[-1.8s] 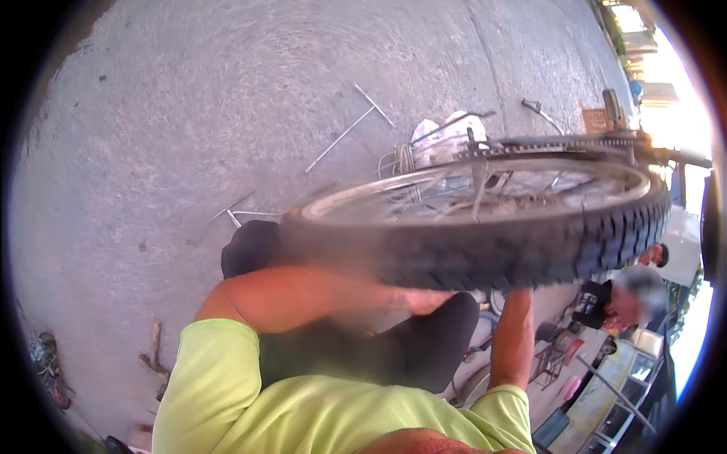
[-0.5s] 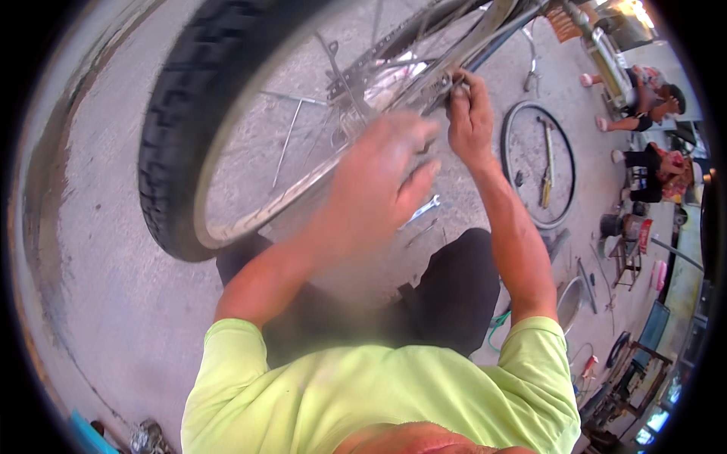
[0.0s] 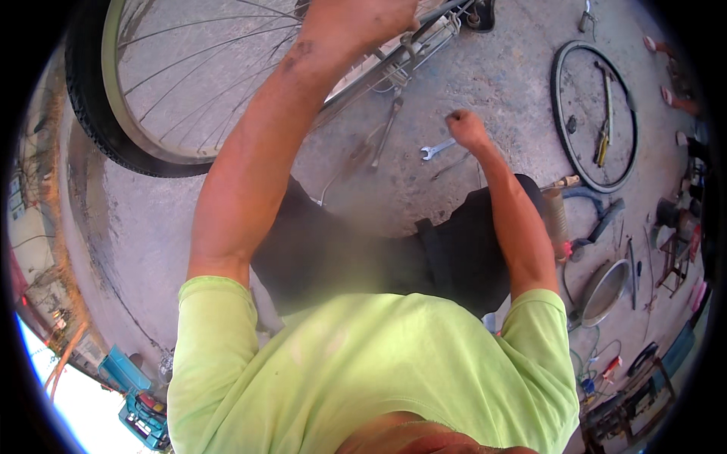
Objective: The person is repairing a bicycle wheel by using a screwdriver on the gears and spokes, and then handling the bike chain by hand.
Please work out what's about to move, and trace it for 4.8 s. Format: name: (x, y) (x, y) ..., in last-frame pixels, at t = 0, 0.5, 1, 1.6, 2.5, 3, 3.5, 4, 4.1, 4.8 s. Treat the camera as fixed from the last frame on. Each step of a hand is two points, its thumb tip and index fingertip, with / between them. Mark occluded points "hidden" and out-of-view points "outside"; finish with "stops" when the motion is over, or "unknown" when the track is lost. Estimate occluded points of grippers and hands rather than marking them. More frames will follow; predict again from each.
yellow-handled screwdriver: hidden hidden hidden (501, 92) (480, 60) (480, 59) (492, 50) (490, 56) stops
right hand: (449, 118)/(451, 118) (479, 119)/(480, 108) (478, 223)/(478, 215) (521, 126)/(511, 116) (500, 99)/(492, 91) (510, 97)/(485, 90) (522, 82)/(501, 64) (505, 83)/(502, 56) (519, 76)/(496, 66) (519, 78)/(488, 74)

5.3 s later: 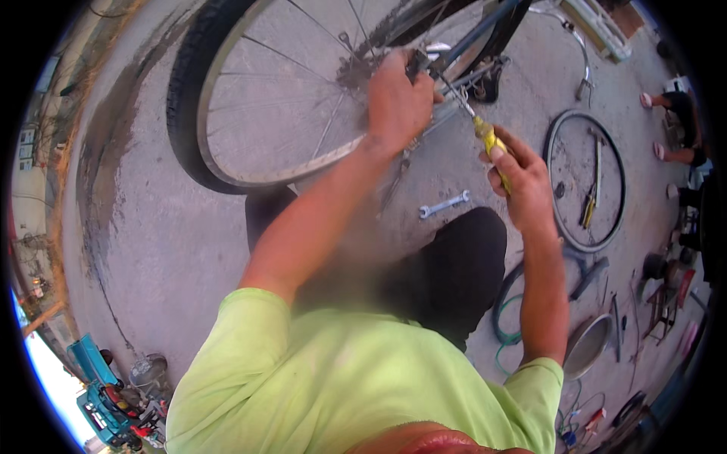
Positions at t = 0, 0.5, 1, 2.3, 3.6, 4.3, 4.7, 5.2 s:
yellow-handled screwdriver: (484, 131) (491, 131) (492, 132) (494, 136) (509, 134) stops
small thin dark wrench: hidden (436, 221) (451, 222) hidden (339, 74) (338, 65) stops
left hand: (424, 75)/(416, 59) (421, 173)/(425, 154) (440, 231)/(442, 224) (376, 96)/(384, 77) (375, 75)/(382, 66) (373, 59)/(383, 62) stops
right hand: (493, 150)/(491, 131) (499, 146)/(494, 132) (499, 146)/(493, 130) (503, 150)/(494, 141) (520, 145)/(510, 139) (524, 144)/(508, 138) (528, 142)/(520, 131) (520, 149)/(522, 131)

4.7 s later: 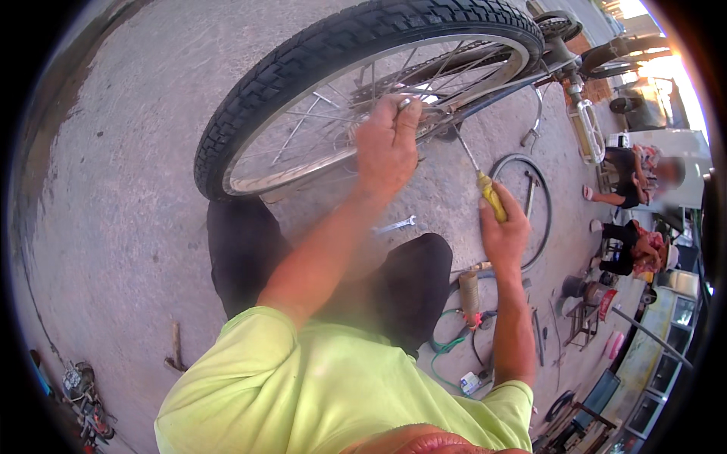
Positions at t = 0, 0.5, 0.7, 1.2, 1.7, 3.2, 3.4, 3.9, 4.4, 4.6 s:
small thin dark wrench: (403, 106) (403, 106) (401, 104) (400, 104) (401, 104) hidden hidden (390, 100) stops
right hand: (504, 196)/(494, 183) (496, 201)/(497, 185) (496, 205)/(486, 195) (492, 211)/(487, 200) (496, 206)/(491, 200) (499, 212)/(502, 201) (498, 211)/(484, 205) (491, 213)/(492, 202) (497, 214)/(500, 201) (494, 209)/(490, 201)

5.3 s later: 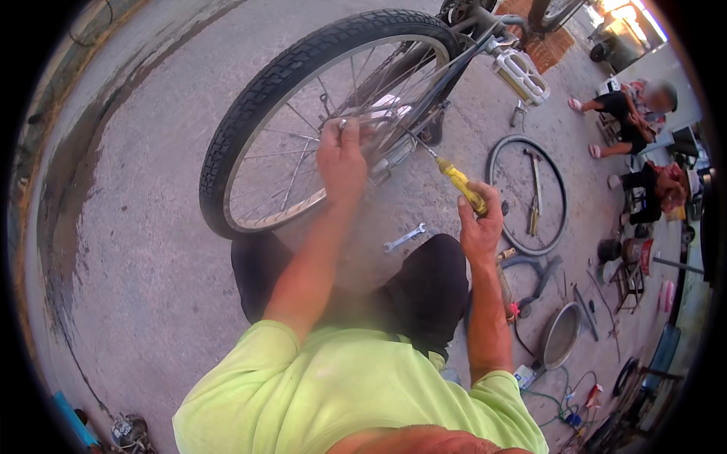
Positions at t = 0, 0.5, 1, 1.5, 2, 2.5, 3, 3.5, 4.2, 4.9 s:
yellow-handled screwdriver: (450, 171) (449, 170) (452, 168) (456, 167) (460, 172) stops
small thin dark wrench: (342, 126) (342, 125) (342, 125) (351, 126) (362, 123) (364, 125) (366, 134) (366, 142) (369, 140) (360, 138)
left hand: (351, 119)/(358, 124) (350, 120)/(357, 126) (351, 121)/(357, 125) (358, 121)/(363, 124) (367, 122)/(368, 121) (368, 123)/(369, 126) (370, 133)/(371, 130) (372, 140)/(370, 133) (370, 135)/(369, 127) (366, 136)/(365, 129)
right hand: (470, 192)/(472, 182) (474, 190)/(470, 181) (485, 185)/(469, 181) (478, 190)/(473, 184) (475, 194)/(472, 189) (485, 192)/(477, 187) (485, 190)/(477, 186) (492, 184)/(483, 178) (483, 187)/(469, 194) (492, 184)/(483, 176)

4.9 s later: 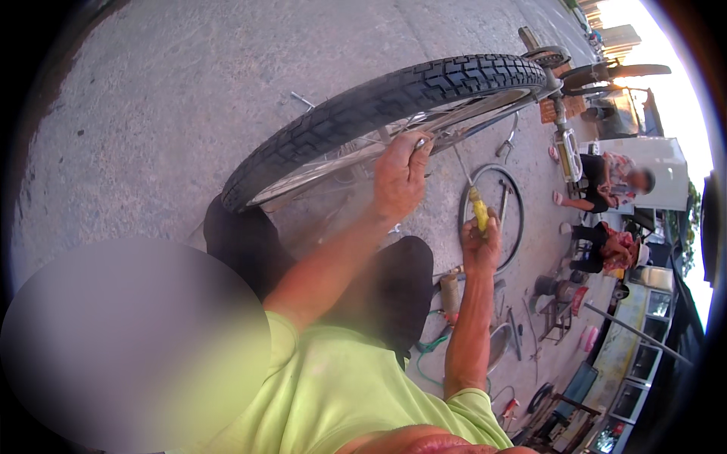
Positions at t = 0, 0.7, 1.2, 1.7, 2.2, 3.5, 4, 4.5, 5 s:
yellow-handled screwdriver: (475, 197) (479, 198) (479, 196) (481, 193) (480, 194) (477, 195) (475, 195) (475, 195) (452, 197)
right hand: (496, 219)/(488, 208) (491, 219)/(488, 211) (493, 216)/(491, 207) (495, 214)/(492, 208) (498, 215)/(498, 205) (490, 216)/(482, 212) (487, 216)/(482, 211) (488, 217)/(482, 212) (473, 217)/(473, 207)

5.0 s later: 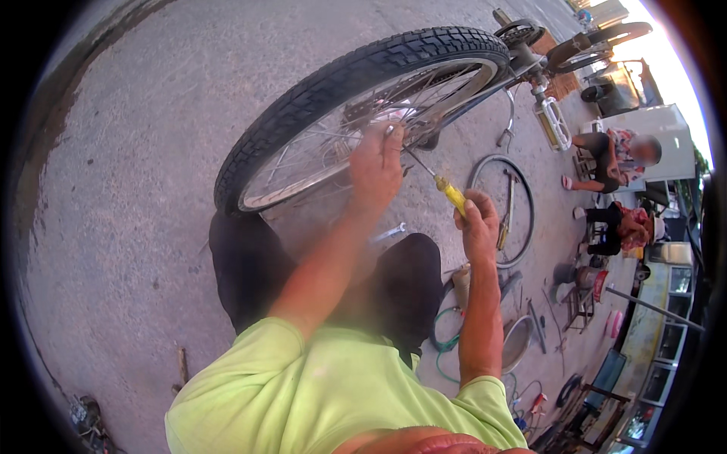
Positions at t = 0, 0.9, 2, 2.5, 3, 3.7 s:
yellow-handled screwdriver: (444, 186) (465, 183) (462, 182) (461, 182) (462, 183) (466, 178)
right hand: (468, 203)/(468, 194) (490, 201)/(482, 195) (487, 198)/(479, 194) (476, 203)/(476, 194) (478, 203)/(475, 193) (488, 198)/(480, 192)

